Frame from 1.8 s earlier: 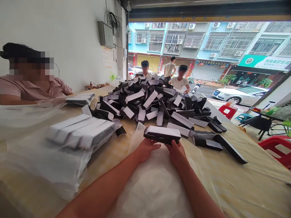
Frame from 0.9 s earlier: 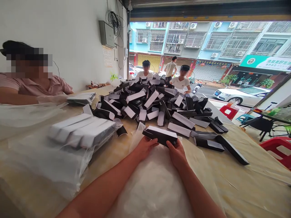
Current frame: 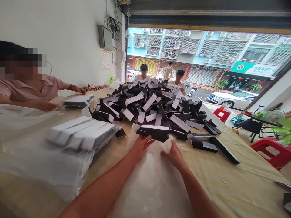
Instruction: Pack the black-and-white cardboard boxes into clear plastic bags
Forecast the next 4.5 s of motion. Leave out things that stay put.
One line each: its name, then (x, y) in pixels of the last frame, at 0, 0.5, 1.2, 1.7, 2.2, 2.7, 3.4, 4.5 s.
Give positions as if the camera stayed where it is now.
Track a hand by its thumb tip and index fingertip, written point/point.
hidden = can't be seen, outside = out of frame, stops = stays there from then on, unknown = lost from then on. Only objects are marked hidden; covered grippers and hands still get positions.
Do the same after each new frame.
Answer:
black-and-white cardboard box: (153, 133) (155, 133) (155, 136) (155, 137) (158, 140) (158, 141) (158, 141) (172, 134)
clear plastic bag: (154, 173) (158, 161) (159, 161) (159, 163) (159, 163) (159, 163) (159, 163) (161, 159)
left hand: (151, 136)/(149, 134) (152, 134)/(150, 133) (152, 139)/(150, 136) (153, 140)/(152, 136) (155, 143)/(154, 137) (155, 143)/(154, 137) (156, 144)/(154, 137) (154, 166)/(154, 166)
right hand: (161, 150)/(167, 140) (166, 134)/(169, 126) (165, 154)/(163, 146) (162, 157)/(163, 145) (168, 148)/(173, 134) (168, 147)/(167, 140) (166, 151)/(166, 140) (176, 144)/(178, 137)

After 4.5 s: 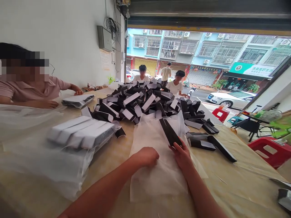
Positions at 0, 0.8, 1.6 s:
black-and-white cardboard box: (171, 133) (172, 137) (174, 150)
left hand: (154, 165)/(153, 165) (158, 146)/(156, 152) (156, 139)/(155, 142)
right hand: (175, 143)/(177, 137) (182, 146)/(179, 135) (187, 159)/(180, 145)

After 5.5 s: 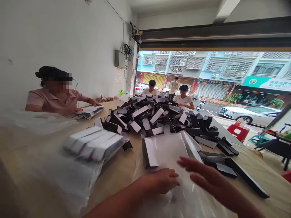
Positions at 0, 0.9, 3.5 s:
clear plastic bag: (169, 171) (159, 177) (159, 184)
left hand: (171, 190)/(179, 185) (177, 197)/(180, 186) (165, 155)/(168, 158)
right hand: (189, 173)/(179, 164) (190, 164)/(193, 171) unknown

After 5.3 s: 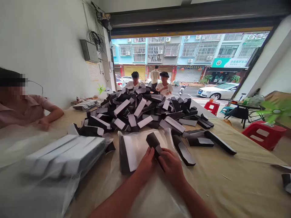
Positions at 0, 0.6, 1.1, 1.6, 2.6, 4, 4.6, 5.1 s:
black-and-white cardboard box: (184, 151) (184, 151) (184, 151) (179, 143) (169, 153) (171, 144) (169, 145) (168, 146)
right hand: (160, 157)/(158, 155) (162, 155)/(161, 148) (168, 151)/(165, 146) (177, 148)/(176, 152) (177, 142)/(177, 144) (175, 147)/(172, 146) (173, 149)/(171, 150) (172, 150)/(172, 148)

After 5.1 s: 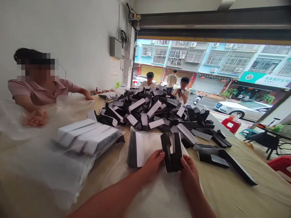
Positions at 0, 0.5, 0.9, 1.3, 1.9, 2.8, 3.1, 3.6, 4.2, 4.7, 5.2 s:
black-and-white cardboard box: (177, 152) (175, 151) (173, 151) (173, 151) (173, 151) (172, 151) (172, 151) (172, 151) (171, 149) stops
right hand: (181, 158)/(181, 156) (178, 158)/(180, 155) (176, 159)/(179, 155) (174, 158)/(178, 155) (173, 159)/(176, 153) (170, 160)/(176, 154) (170, 160)/(176, 154) (171, 160)/(175, 154) (171, 162)/(174, 152) (166, 161)/(171, 151) (166, 163)/(171, 151)

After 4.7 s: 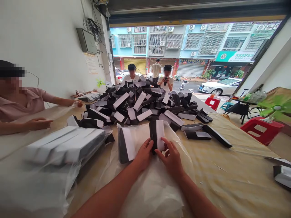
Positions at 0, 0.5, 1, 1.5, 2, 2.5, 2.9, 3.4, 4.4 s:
black-and-white cardboard box: (156, 136) (156, 137) (157, 139) (162, 144) (164, 148) (162, 142) (162, 142) (160, 144) (156, 142)
black-and-white cardboard box: (159, 136) (159, 136) (158, 138) (162, 142) (164, 146) (162, 140) (162, 141) (160, 142) (156, 140)
left hand: (155, 140)/(158, 137) (155, 140)/(157, 136) (152, 138)/(155, 138) (154, 138)/(160, 145) (148, 135)/(158, 148) (158, 143)/(157, 142) (157, 143)/(158, 142) (158, 145)/(156, 141) (162, 150)/(156, 141)
right hand: (157, 149)/(161, 139) (157, 150)/(160, 139) (167, 144)/(163, 138) (178, 136)/(170, 134) (181, 138)/(171, 135) (175, 139)/(172, 136) (179, 138)/(174, 134) (175, 140)/(175, 136) (169, 142)/(169, 138)

